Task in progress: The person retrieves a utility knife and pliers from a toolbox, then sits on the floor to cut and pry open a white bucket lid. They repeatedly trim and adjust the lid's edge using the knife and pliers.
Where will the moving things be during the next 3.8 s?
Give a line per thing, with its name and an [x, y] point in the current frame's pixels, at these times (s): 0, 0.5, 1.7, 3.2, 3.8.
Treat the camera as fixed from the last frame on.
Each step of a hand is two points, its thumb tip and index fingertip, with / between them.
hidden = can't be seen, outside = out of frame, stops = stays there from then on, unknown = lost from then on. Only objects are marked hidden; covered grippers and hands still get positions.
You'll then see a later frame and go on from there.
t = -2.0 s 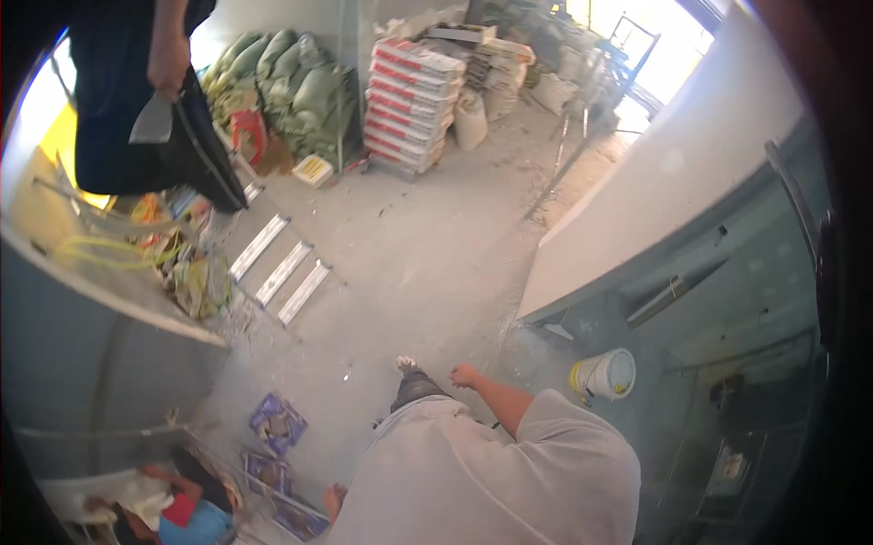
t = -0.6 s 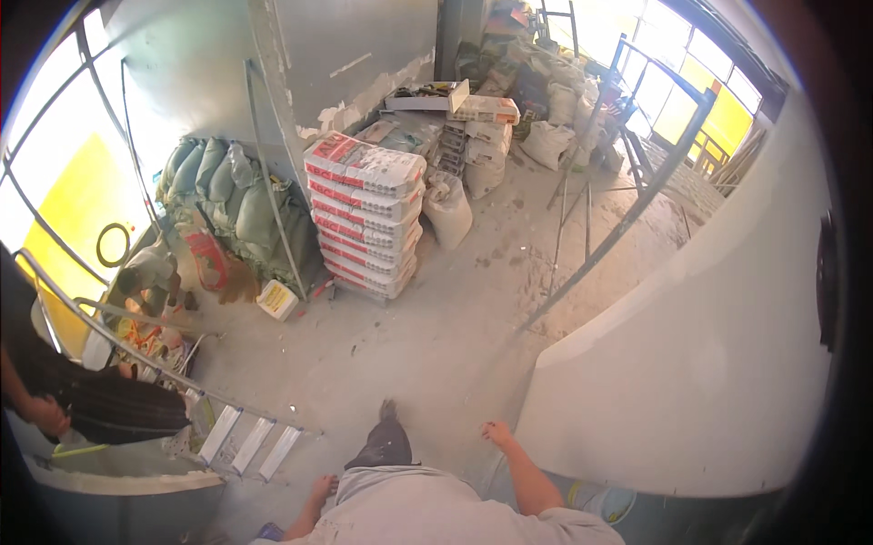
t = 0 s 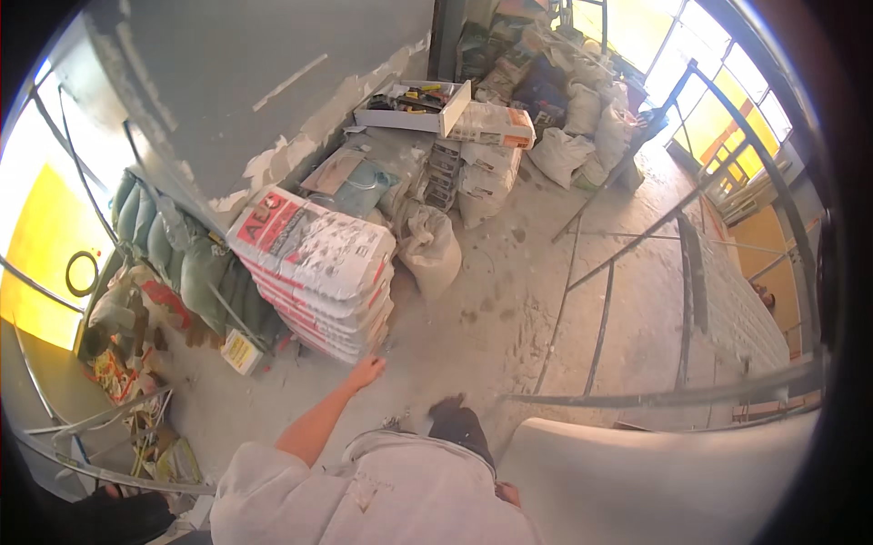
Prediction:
red utility knife: hidden hidden hidden [412, 105] [413, 125]
yellow hacksaw frame: hidden hidden [408, 111] [386, 101] [382, 99]
left hand: [383, 361]/[383, 367] [411, 287]/[411, 294] [391, 116]/[387, 118] [390, 114]/[388, 120] [406, 122]/[412, 127]
right hand: [495, 480]/[493, 482] [545, 299]/[541, 301] [436, 120]/[424, 114] [423, 112]/[413, 109] [431, 100]/[430, 99]

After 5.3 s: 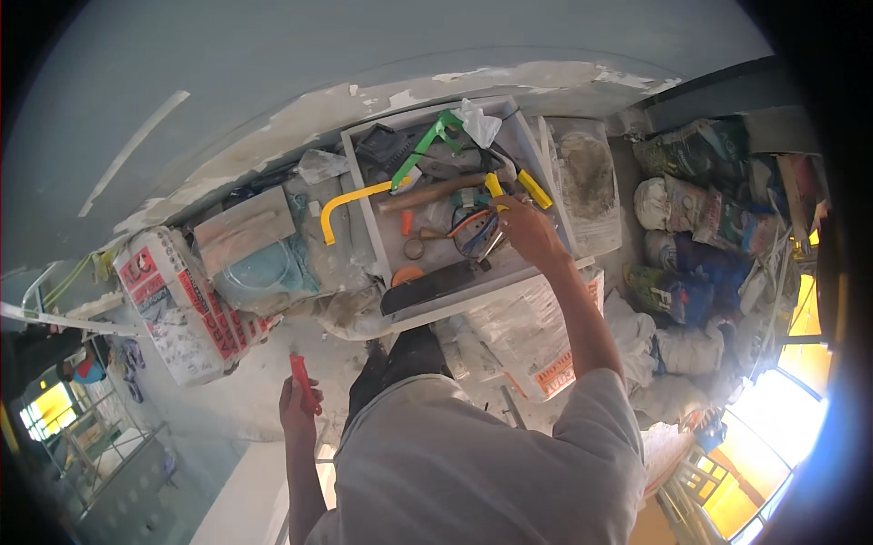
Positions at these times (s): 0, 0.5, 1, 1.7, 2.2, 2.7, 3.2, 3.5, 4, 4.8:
red utility knife: [303, 381] [301, 381] [310, 366] [310, 359] [436, 261] [483, 213] [393, 189] [353, 276] [363, 335] [363, 352]
black crimping pliers with yellow grips: [507, 163] [495, 158] [508, 154] [538, 254] [526, 242] [584, 264] [522, 174] [503, 163] stops
left hand: [293, 379]/[306, 377] [292, 382]/[305, 381] [300, 365]/[311, 364] [306, 359]/[311, 356] [441, 268]/[422, 259] [465, 234]/[462, 207] [414, 212]/[393, 197] [371, 274]/[362, 274] [363, 326]/[368, 317] [363, 345]/[372, 337]
right hand: [504, 224]/[502, 224] [524, 195]/[528, 175] [532, 193]/[537, 182] [591, 277]/[584, 252] [579, 268]/[576, 251] [623, 304]/[625, 288] [551, 221]/[556, 208] [537, 242]/[538, 234] [511, 258]/[504, 255] [514, 240]/[501, 233]

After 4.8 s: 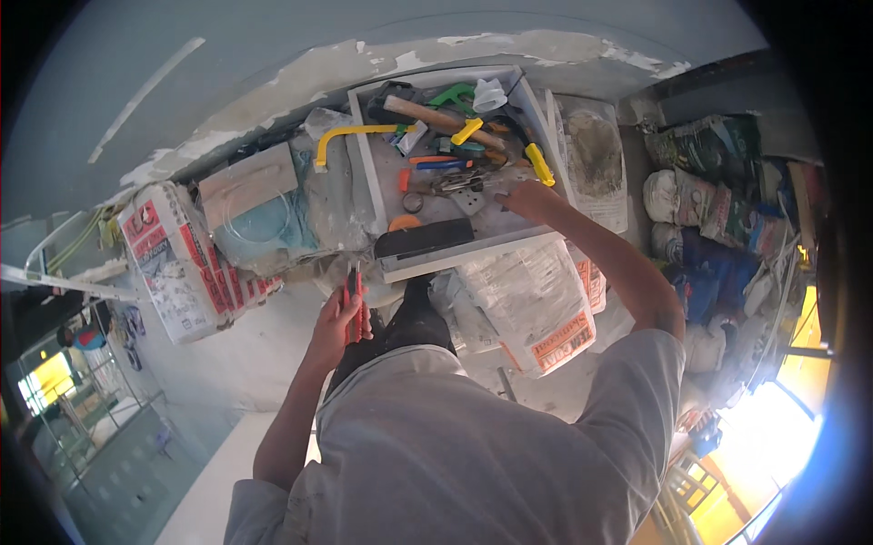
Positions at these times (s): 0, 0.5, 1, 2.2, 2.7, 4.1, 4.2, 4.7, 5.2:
red utility knife: [355, 302] [340, 297] [251, 364] [174, 466] [144, 430] [138, 449] [139, 451] [142, 465] [152, 481]
snap-off knife blade: [529, 186] [532, 182] hidden [161, 471] [136, 436] [141, 463] [142, 465] [146, 480] [158, 495]
left hand: [355, 295]/[366, 289] [331, 300]/[343, 277] [231, 356]/[255, 353] [173, 463]/[171, 465] [138, 431]/[139, 427] [139, 456]/[143, 455] [141, 458]/[144, 458] [147, 474]/[149, 473] [160, 491]/[160, 489]
right hand: [517, 207]/[504, 199] [529, 212]/[519, 208] [362, 246]/[364, 236] [164, 460]/[169, 463] [135, 428]/[140, 430] [137, 450]/[140, 448] [137, 452]/[140, 451] [137, 462]/[141, 463] [147, 478]/[152, 480]

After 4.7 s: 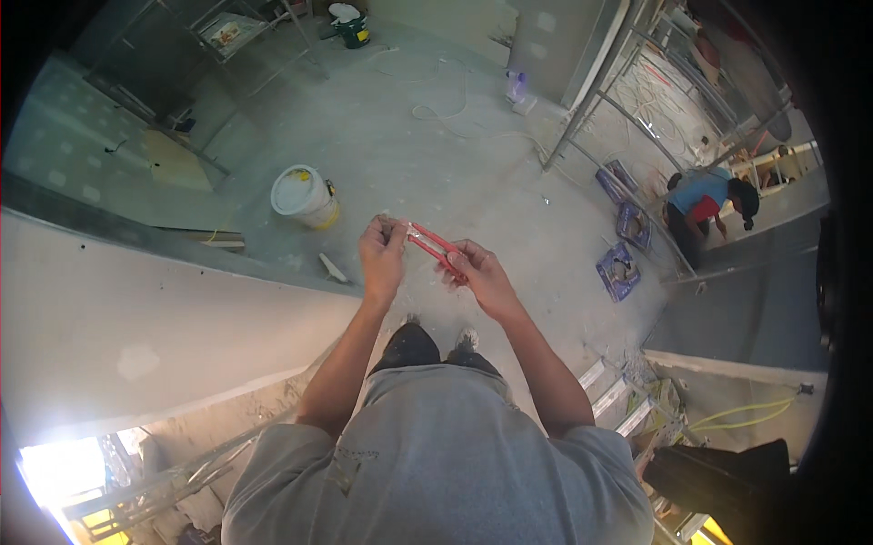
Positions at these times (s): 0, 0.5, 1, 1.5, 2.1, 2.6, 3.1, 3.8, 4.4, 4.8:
red utility knife: [434, 248] [394, 179] [389, 166] [437, 177] [420, 242] [389, 199] [366, 104] [308, 55] [247, 65] [239, 63]
snap-off knife blade: [386, 230] [351, 166] hidden hidden [401, 247] [369, 201] [353, 108] [297, 57] [261, 59] [238, 61]
black knife slider: hidden hidden hidden hidden [483, 228] [460, 199] [380, 115] [292, 40] [260, 44] [241, 47]
left hand: [406, 221]/[401, 235] [362, 156]/[363, 167] [370, 152]/[370, 151] [427, 170]/[425, 170] [409, 237]/[406, 238] [381, 193]/[377, 196] [358, 101]/[346, 103] [306, 52]/[288, 59] [251, 58]/[240, 58] [237, 60]/[237, 62]
right hand: [452, 255]/[440, 250] [413, 178]/[400, 172] [405, 167]/[399, 160] [453, 183]/[447, 177] [475, 231]/[468, 227] [454, 204]/[449, 201] [388, 84]/[383, 86] [289, 46]/[289, 48] [245, 67]/[249, 67] [242, 46]/[237, 53]

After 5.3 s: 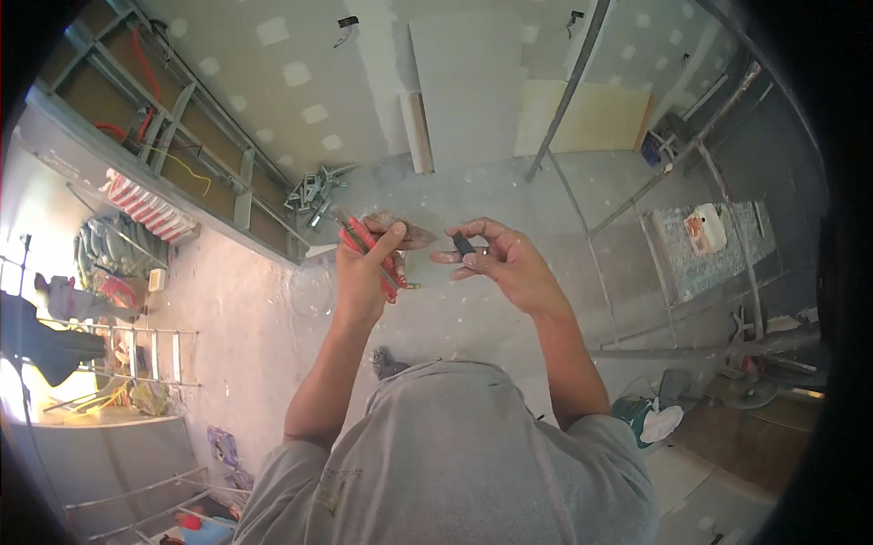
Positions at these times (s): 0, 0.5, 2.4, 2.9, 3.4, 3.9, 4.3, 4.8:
red utility knife: [368, 252] [363, 267] [350, 277] [347, 279] [360, 279] [367, 278] [335, 274] [342, 274]
snap-off knife blade: [411, 236] [403, 244] [397, 251] [394, 256] [402, 260] [418, 253] [400, 281] [394, 282]
black knife slider: [462, 245] [458, 251] [445, 253] [432, 263] [434, 270] [439, 274] [448, 286] [446, 285]
left hand: [399, 225]/[395, 231] [390, 233]/[389, 240] [381, 246]/[375, 249] [387, 256]/[379, 261] [396, 256]/[388, 259] [380, 254]/[386, 252] [274, 267]/[317, 251] [281, 265]/[325, 246]
right hand: [465, 257]/[454, 233] [467, 255]/[450, 228] [459, 265]/[465, 261] [447, 278]/[455, 273] [443, 279]/[441, 254] [434, 268]/[432, 268] [424, 287]/[421, 288] [419, 286]/[415, 286]

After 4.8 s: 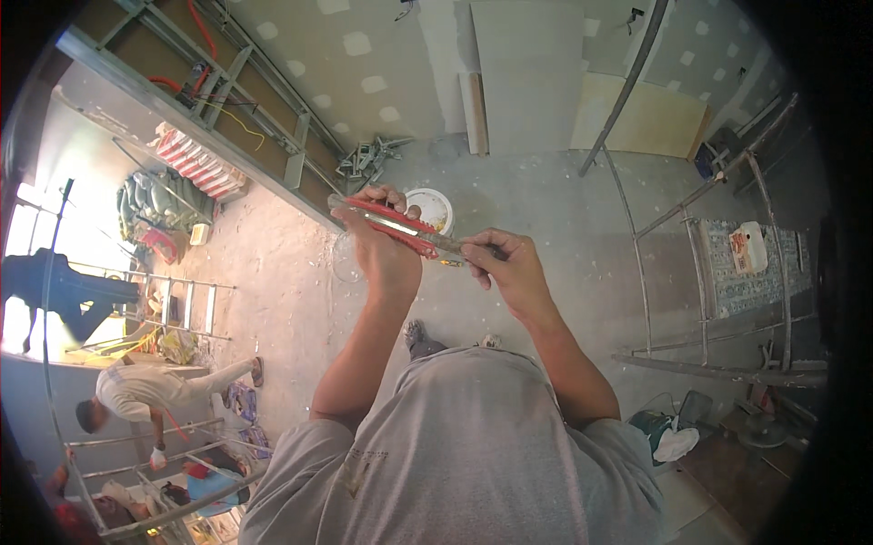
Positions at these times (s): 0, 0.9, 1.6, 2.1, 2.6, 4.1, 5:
red utility knife: [391, 226] [419, 225] [419, 225] [421, 231] [416, 236] [435, 248] [455, 254]
black knife slider: [492, 252] [481, 241] [473, 242] [466, 251] [464, 252] [465, 265] hidden
left hand: [331, 210]/[377, 198] [429, 219]/[434, 205] [445, 241]/[442, 213] [448, 249]/[455, 232] [434, 240]/[446, 233] [460, 268]/[464, 253] [445, 248]/[453, 235]
right hand: [466, 249]/[462, 249] [480, 250]/[478, 230] [478, 253]/[479, 236] [476, 260]/[478, 255] [472, 265]/[475, 255] [470, 262]/[467, 251] [461, 273]/[449, 266]

